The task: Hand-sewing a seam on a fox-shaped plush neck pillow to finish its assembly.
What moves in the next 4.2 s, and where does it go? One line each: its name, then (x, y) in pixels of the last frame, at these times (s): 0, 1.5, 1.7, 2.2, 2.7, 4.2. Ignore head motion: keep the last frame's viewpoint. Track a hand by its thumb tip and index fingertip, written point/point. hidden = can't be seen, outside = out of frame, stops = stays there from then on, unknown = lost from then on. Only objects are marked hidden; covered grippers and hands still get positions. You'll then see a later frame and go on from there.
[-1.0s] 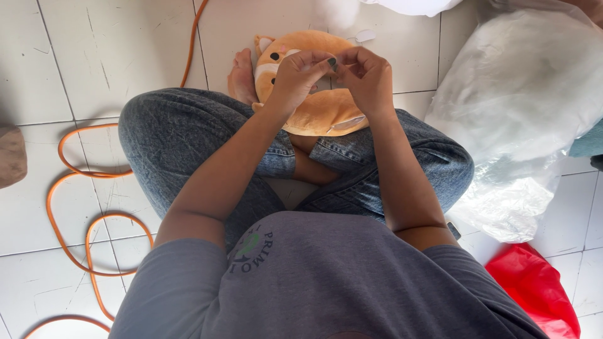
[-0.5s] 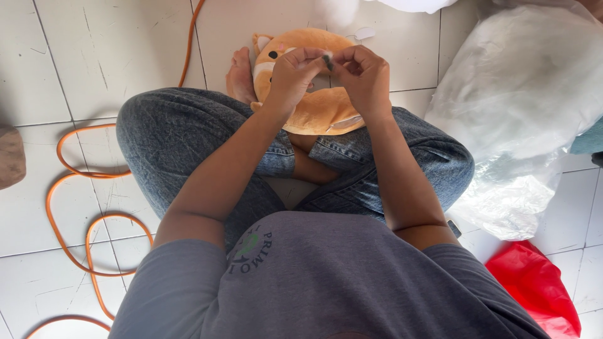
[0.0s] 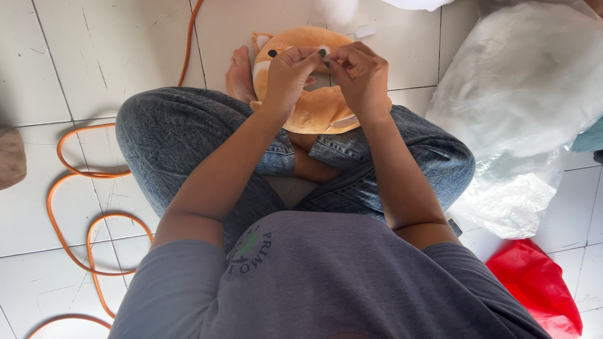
left hand: (323, 52)/(324, 53) (328, 54)/(336, 55) (326, 53)/(332, 62) (324, 52)/(330, 51) (326, 52)/(328, 51) (317, 104)/(307, 87)
right hand: (331, 61)/(330, 60) (333, 56)/(337, 47) (336, 55)/(333, 51) (332, 56)/(330, 57) (339, 53)/(335, 51) (342, 110)/(328, 95)

